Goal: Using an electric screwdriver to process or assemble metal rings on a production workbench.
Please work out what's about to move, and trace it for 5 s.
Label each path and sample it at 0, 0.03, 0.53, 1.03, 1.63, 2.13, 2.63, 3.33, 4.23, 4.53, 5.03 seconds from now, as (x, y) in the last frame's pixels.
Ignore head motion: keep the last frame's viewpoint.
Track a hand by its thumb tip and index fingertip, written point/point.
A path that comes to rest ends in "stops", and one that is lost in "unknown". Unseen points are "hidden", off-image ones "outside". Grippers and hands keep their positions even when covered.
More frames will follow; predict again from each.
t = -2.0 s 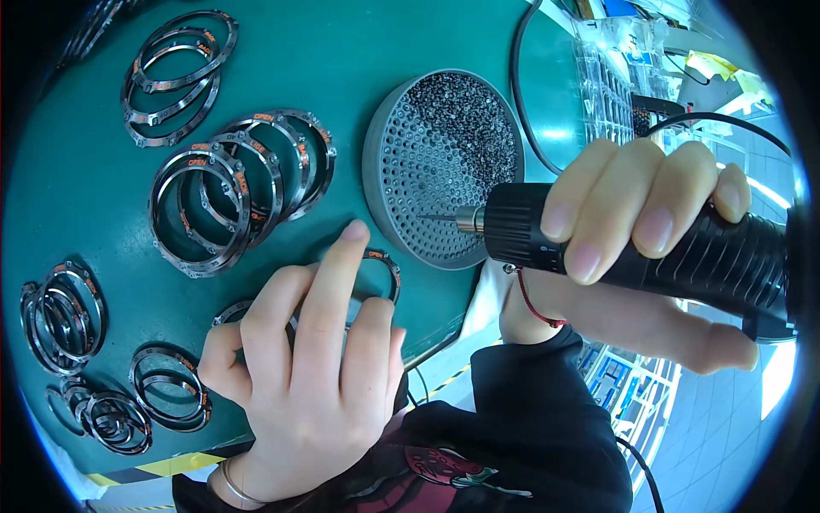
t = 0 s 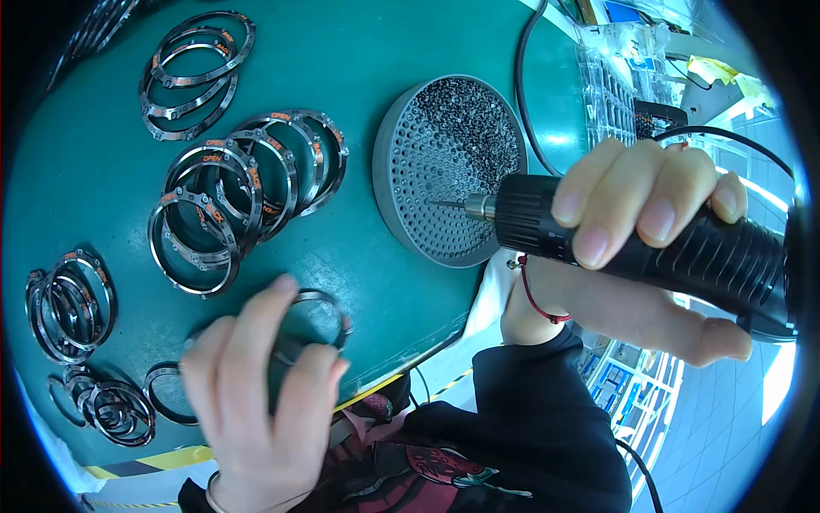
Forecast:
black electric screwdriver: (641, 244) (645, 245) (628, 314) (614, 334) (633, 242) (631, 243) (633, 242) (651, 260) (642, 278) (639, 225) (659, 266)
metal ring with orange marks: (307, 327) (321, 321) (362, 286) (367, 285) (363, 295) (362, 291) (364, 288) (366, 287) (378, 284) (365, 294) (368, 296)
metal ring with orange marks: (224, 353) (239, 348) (268, 340) stops
left hand: (330, 361)/(318, 348) (337, 355)/(327, 343) (389, 327)/(375, 306) (373, 329)/(370, 319) (395, 332)/(370, 309) (373, 328)/(369, 306) (376, 327)/(371, 303) (376, 330)/(371, 306) (411, 321)/(367, 283) (410, 330)/(366, 318) (382, 337)/(373, 319)
right hand: (715, 393)/(735, 211) (715, 396)/(735, 215) (675, 458)/(724, 302) (658, 474)/(715, 321) (713, 393)/(729, 213) (702, 405)/(733, 224) (709, 404)/(733, 217) (718, 409)/(742, 249) (728, 396)/(737, 261) (721, 379)/(730, 197) (738, 381)/(738, 251)

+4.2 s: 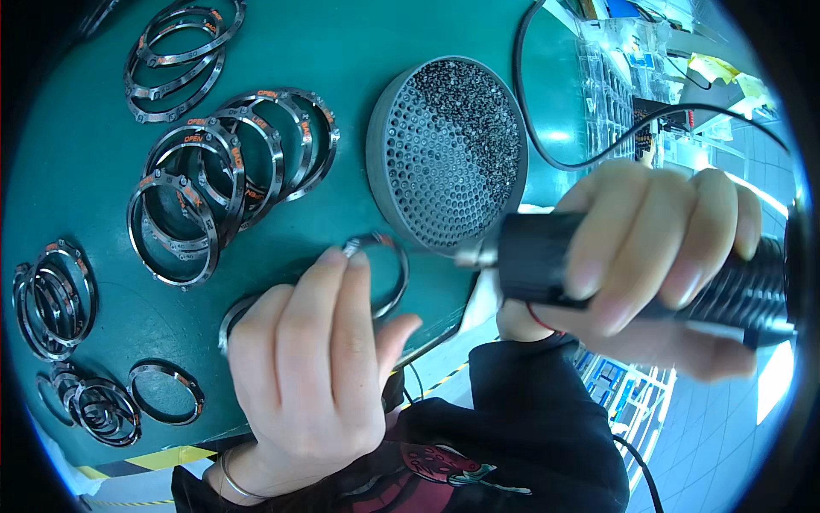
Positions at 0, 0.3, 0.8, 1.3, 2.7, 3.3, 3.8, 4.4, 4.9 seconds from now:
black electric screwdriver: (647, 272) (643, 216) (664, 260) (618, 331) (621, 306) (633, 301) (614, 340) (624, 305) (630, 294)
metal ring with orange marks: (366, 277) (353, 288) (356, 289) (356, 291) (356, 279) stops
left hand: (401, 316)/(354, 276) (401, 326)/(353, 313) (371, 333)/(361, 314) (359, 345)/(358, 322) (375, 322)/(353, 316) (375, 314)/(355, 321) (344, 325)/(348, 319) (368, 321)/(364, 293) (378, 326)/(367, 310)
right hand: (733, 397)/(747, 255) (726, 378)/(740, 187) (743, 380)/(746, 245) (656, 507)/(734, 331) (680, 462)/(737, 296) (679, 450)/(748, 286) (663, 480)/(737, 321) (724, 411)/(732, 274) (748, 375)/(732, 270)

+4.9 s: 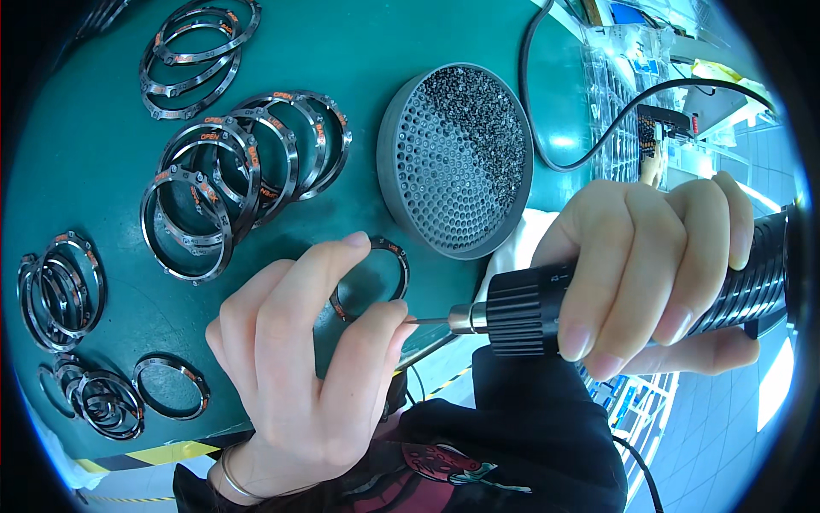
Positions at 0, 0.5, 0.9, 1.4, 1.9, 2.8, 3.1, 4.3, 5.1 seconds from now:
black electric screwdriver: (634, 295) (630, 297) (624, 295) (627, 296) (611, 321) (664, 231) (652, 232) (632, 294) (646, 242)
metal ring with orange marks: (368, 280) (369, 280) (369, 276) (374, 275) (369, 271) (320, 257) (174, 247) stops
metal ring with orange marks: (264, 333) (264, 333) (264, 333) (264, 333) (264, 333) (264, 333) (264, 333) (366, 264) (367, 272)
left hand: (389, 324)/(380, 308) (399, 332)/(379, 304) (382, 324)/(376, 292) (387, 321)/(380, 292) (384, 320)/(375, 291) (332, 317)/(320, 315) (168, 313)/(137, 274) (387, 308)/(372, 273) (412, 312)/(374, 266)
right hand: (749, 374)/(732, 271) (743, 370)/(715, 271) (686, 450)/(736, 273) (686, 449)/(737, 275) (651, 486)/(717, 317) (736, 371)/(751, 211) (692, 379)/(728, 200) (688, 443)/(745, 262) (731, 383)/(744, 221)

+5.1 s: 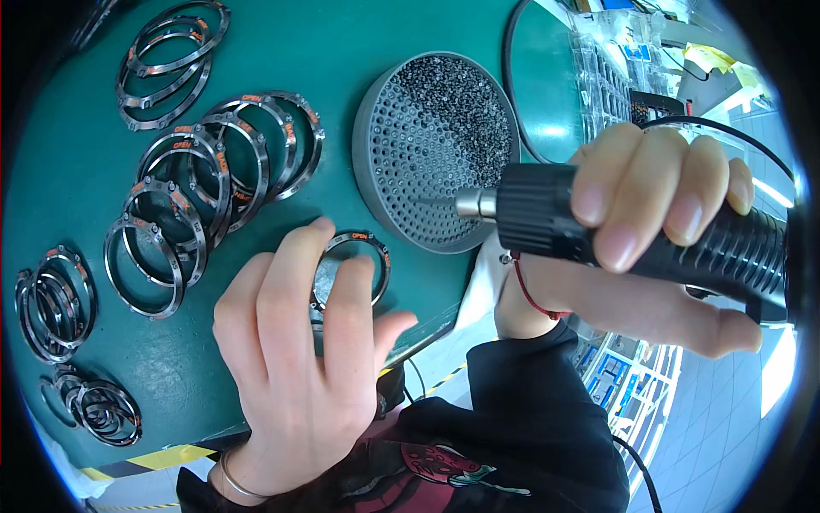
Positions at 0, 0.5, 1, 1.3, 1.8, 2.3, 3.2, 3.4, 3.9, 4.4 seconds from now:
black electric screwdriver: (641, 231) (630, 240) (614, 285) (602, 305) (634, 225) (652, 242) (646, 239) (637, 209) (656, 246) (594, 297)
metal ring with orange marks: (350, 271) (347, 266) (349, 265) (349, 266) (347, 267) (337, 270) (336, 272) (340, 271) (342, 262) (332, 264)
left hand: (398, 310)/(354, 265) (362, 311)/(353, 276) (363, 315)/(349, 282) (359, 320)/(349, 278) (383, 315)/(336, 300) (379, 309)/(353, 274) (367, 313)/(346, 281) (370, 309)/(350, 278) (358, 304)/(347, 276) (351, 308)/(340, 279)
right hand: (733, 379)/(746, 208) (710, 415)/(751, 214) (685, 457)/(763, 259) (662, 487)/(764, 279) (711, 405)/(752, 200) (733, 393)/(750, 238) (730, 400)/(753, 224) (721, 377)/(741, 181) (736, 389)/(754, 231) (673, 473)/(739, 293)

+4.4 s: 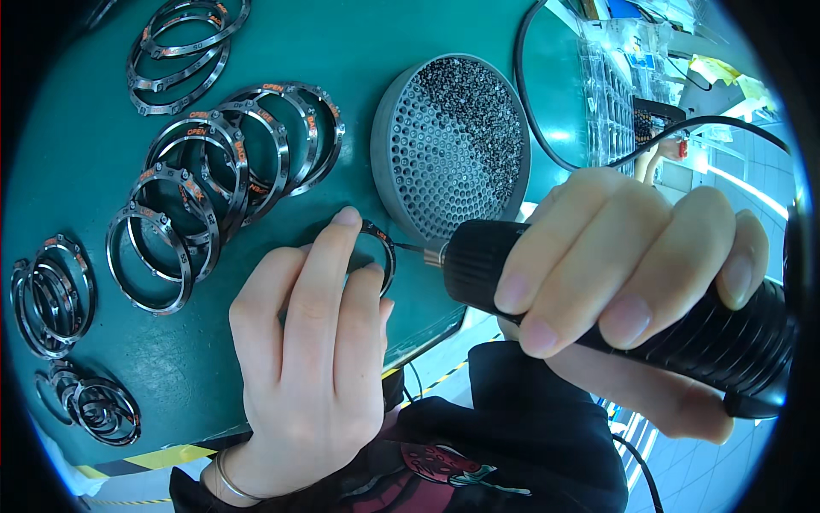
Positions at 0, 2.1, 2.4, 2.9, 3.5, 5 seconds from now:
black electric screwdriver: (619, 301) (660, 315) (639, 315) (644, 304) (661, 271) (662, 216)
metal ring with orange marks: (354, 259) (111, 297) stops
metal ring with orange marks: hidden (374, 267) (366, 265) (371, 272) (351, 286) (373, 278)
left hand: (369, 305)/(362, 275) (409, 298)/(375, 287) (406, 285)/(363, 278) (418, 293)/(370, 277) (376, 324)/(365, 298) (401, 320)/(382, 303)
right hand: (683, 469)/(751, 300) (712, 451)/(760, 288) (682, 480)/(758, 308) (700, 448)/(749, 289) (697, 452)/(786, 254) (724, 386)/(758, 192)

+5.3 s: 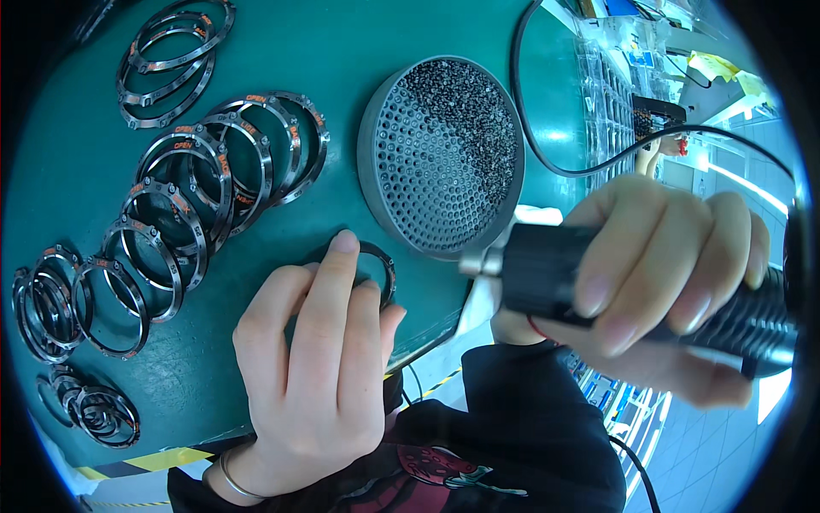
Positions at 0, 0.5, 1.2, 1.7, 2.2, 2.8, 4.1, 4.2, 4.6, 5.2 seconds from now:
black electric screwdriver: (647, 292) (600, 326) (635, 223) (651, 236) (605, 309) (657, 208) (670, 183) (672, 184) (673, 180) (657, 171)
bunch of metal rings: (231, 168) (231, 168) (231, 168) (231, 168) (231, 168) (231, 168) (268, 141) (270, 140) (255, 217) (55, 181)
left hand: (373, 313)/(349, 294) (370, 317)/(346, 293) (368, 320)/(358, 288) (371, 310)/(353, 289) (369, 313)/(353, 292) (366, 311)/(339, 290) (240, 204)/(230, 177) (251, 205)/(248, 170) (251, 269)/(243, 253) (71, 247)/(40, 198)
right hand: (717, 425)/(738, 274) (655, 487)/(719, 313) (710, 396)/(738, 191) (730, 390)/(747, 225) (667, 477)/(735, 308) (738, 312)/(721, 176) (742, 244)/(702, 140) (741, 244)/(700, 141) (743, 239)/(701, 136) (724, 223)/(689, 123)

